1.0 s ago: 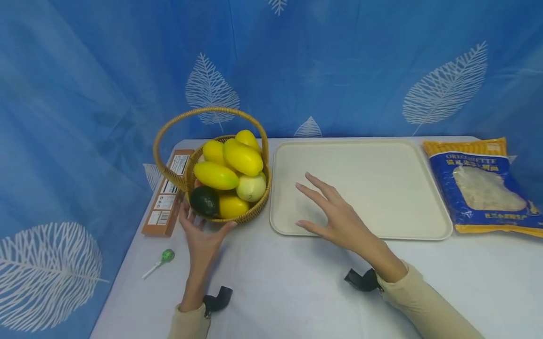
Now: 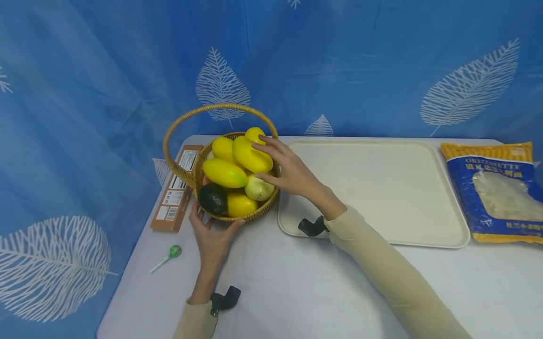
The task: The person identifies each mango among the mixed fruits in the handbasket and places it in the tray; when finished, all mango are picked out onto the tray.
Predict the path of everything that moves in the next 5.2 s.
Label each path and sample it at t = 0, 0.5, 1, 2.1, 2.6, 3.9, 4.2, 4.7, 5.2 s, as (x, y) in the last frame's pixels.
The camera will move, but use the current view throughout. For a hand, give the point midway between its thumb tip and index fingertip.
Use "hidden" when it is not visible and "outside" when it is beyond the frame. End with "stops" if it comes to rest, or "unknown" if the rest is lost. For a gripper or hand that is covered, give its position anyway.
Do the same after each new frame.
yellow mango: (252, 155) (251, 153) (264, 147) (304, 158) stops
yellow mango: (225, 172) (225, 172) (225, 172) (225, 172) (225, 172) (224, 171) (225, 168) (267, 136) (331, 132)
right hand: (256, 161) (251, 161) (268, 160) (304, 162) (302, 162) (227, 178) (231, 176) (279, 153) (334, 139)

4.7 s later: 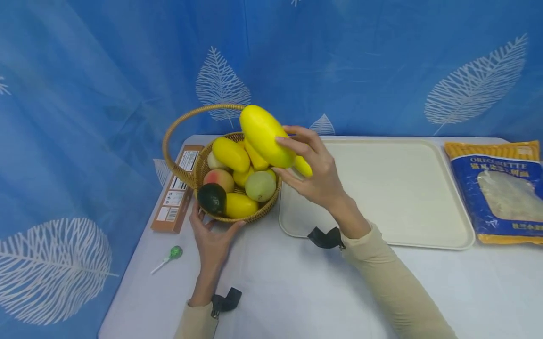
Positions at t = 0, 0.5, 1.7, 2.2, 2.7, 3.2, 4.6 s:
yellow mango: (267, 137) (332, 132) (330, 156) stops
right hand: (279, 154) (336, 139) (330, 156) (271, 172) (233, 166) (226, 162) (234, 176)

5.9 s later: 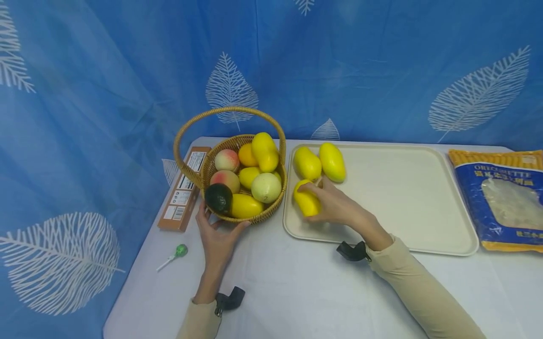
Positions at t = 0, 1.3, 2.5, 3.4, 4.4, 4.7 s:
yellow mango: (265, 152) (265, 152) (259, 154) (259, 158) (344, 200) (344, 205)
right hand: (304, 207) (263, 177) (247, 167) (252, 168) (342, 213) (343, 216)

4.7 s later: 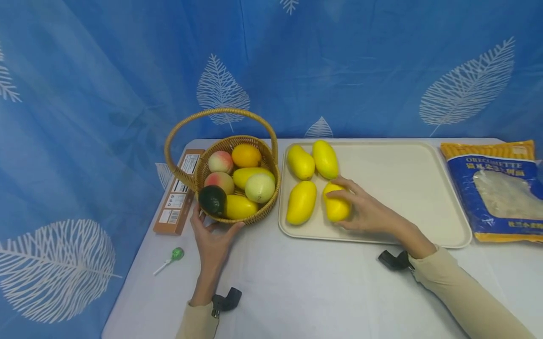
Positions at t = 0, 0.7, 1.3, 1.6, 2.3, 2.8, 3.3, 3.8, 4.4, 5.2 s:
right hand: (336, 213) (334, 213) (300, 195) (266, 192) (232, 170) (236, 176) stops

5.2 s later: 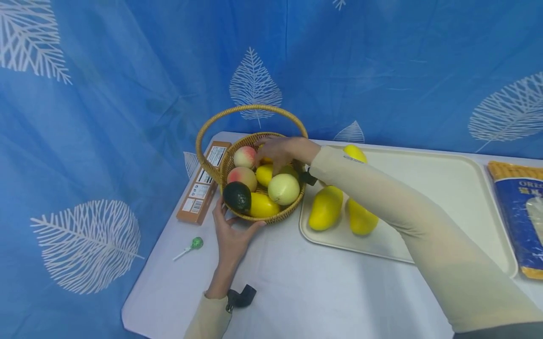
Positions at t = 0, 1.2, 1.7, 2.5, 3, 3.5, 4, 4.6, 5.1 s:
yellow mango: (268, 174) (261, 160) (298, 164) (394, 160) (394, 171) (396, 171) (398, 172) (405, 174) (405, 174)
right hand: (264, 174) (253, 163) (290, 169) (387, 145) (393, 153) (393, 153) (394, 155) (341, 169) (265, 213)

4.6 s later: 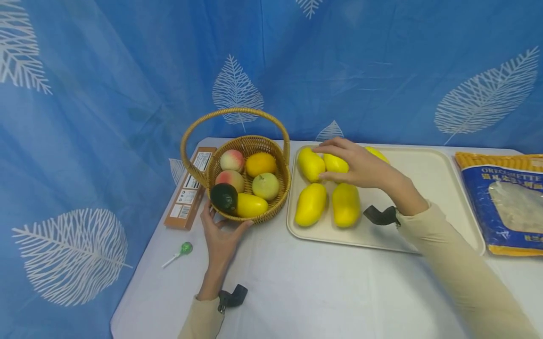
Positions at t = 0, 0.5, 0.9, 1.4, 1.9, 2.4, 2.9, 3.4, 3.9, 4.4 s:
yellow mango: (252, 205) (252, 205) (251, 207) (251, 207) (251, 207) (258, 200) (267, 196) (271, 195) (324, 175) (383, 195)
right hand: (320, 165) (251, 211) (249, 223) (250, 225) (252, 222) (261, 211) (272, 203) (276, 205) (329, 190) (387, 209)

